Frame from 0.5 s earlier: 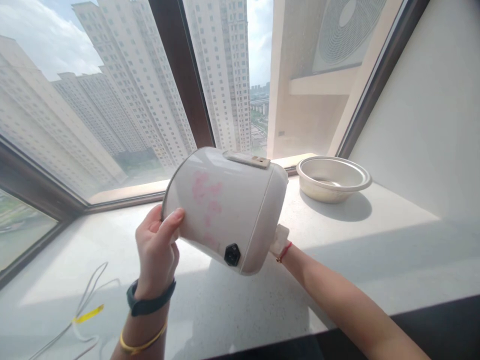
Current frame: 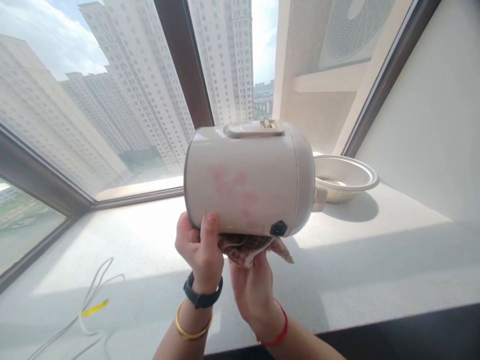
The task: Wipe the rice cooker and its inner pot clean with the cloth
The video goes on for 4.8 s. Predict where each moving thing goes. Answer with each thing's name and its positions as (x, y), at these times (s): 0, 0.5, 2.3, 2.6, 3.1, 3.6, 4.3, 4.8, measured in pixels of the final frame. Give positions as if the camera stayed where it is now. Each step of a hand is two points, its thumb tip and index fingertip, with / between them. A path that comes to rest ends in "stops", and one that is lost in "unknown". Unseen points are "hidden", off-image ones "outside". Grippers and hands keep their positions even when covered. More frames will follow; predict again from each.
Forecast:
white rice cooker body: (250, 180) (239, 182) (232, 205) stops
patterned cloth: (251, 247) (263, 237) hidden (278, 179) (279, 190) (273, 263) (324, 257) (324, 257)
left hand: (208, 213)/(205, 225) (209, 214)/(205, 223) (173, 194)/(158, 177) (172, 187)/(183, 184) (182, 186)/(194, 183) (184, 210)/(190, 212) (190, 228)/(191, 238) (197, 232)/(198, 242)
right hand: (256, 234)/(247, 208) (222, 251)/(223, 228) unknown

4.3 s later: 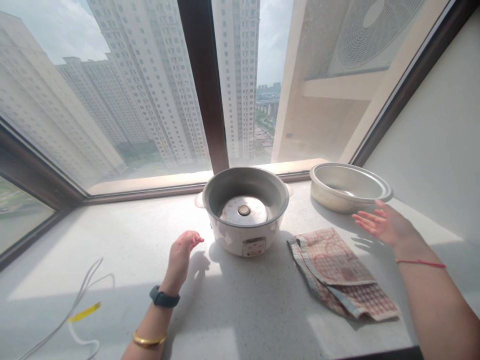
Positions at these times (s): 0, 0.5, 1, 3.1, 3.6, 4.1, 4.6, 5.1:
white rice cooker body: (245, 211) (245, 211) (245, 211) (315, 199) (336, 191) stops
silver inner pot: (349, 188) (357, 185) (280, 147) (319, 168) (342, 162) stops
patterned cloth: (339, 274) (339, 274) (339, 274) (339, 274) (339, 274) (339, 274) (362, 247) (366, 240)
left hand: (195, 233)/(195, 244) (202, 238)/(203, 249) (202, 237)/(206, 248) (280, 179)/(260, 169) (317, 170)/(290, 161) (294, 203)/(277, 187) (214, 237)/(217, 232) (198, 231)/(201, 230)
right hand: (370, 200)/(375, 208) (381, 199)/(391, 198) (330, 160)/(335, 155) (357, 164)/(371, 168) unknown

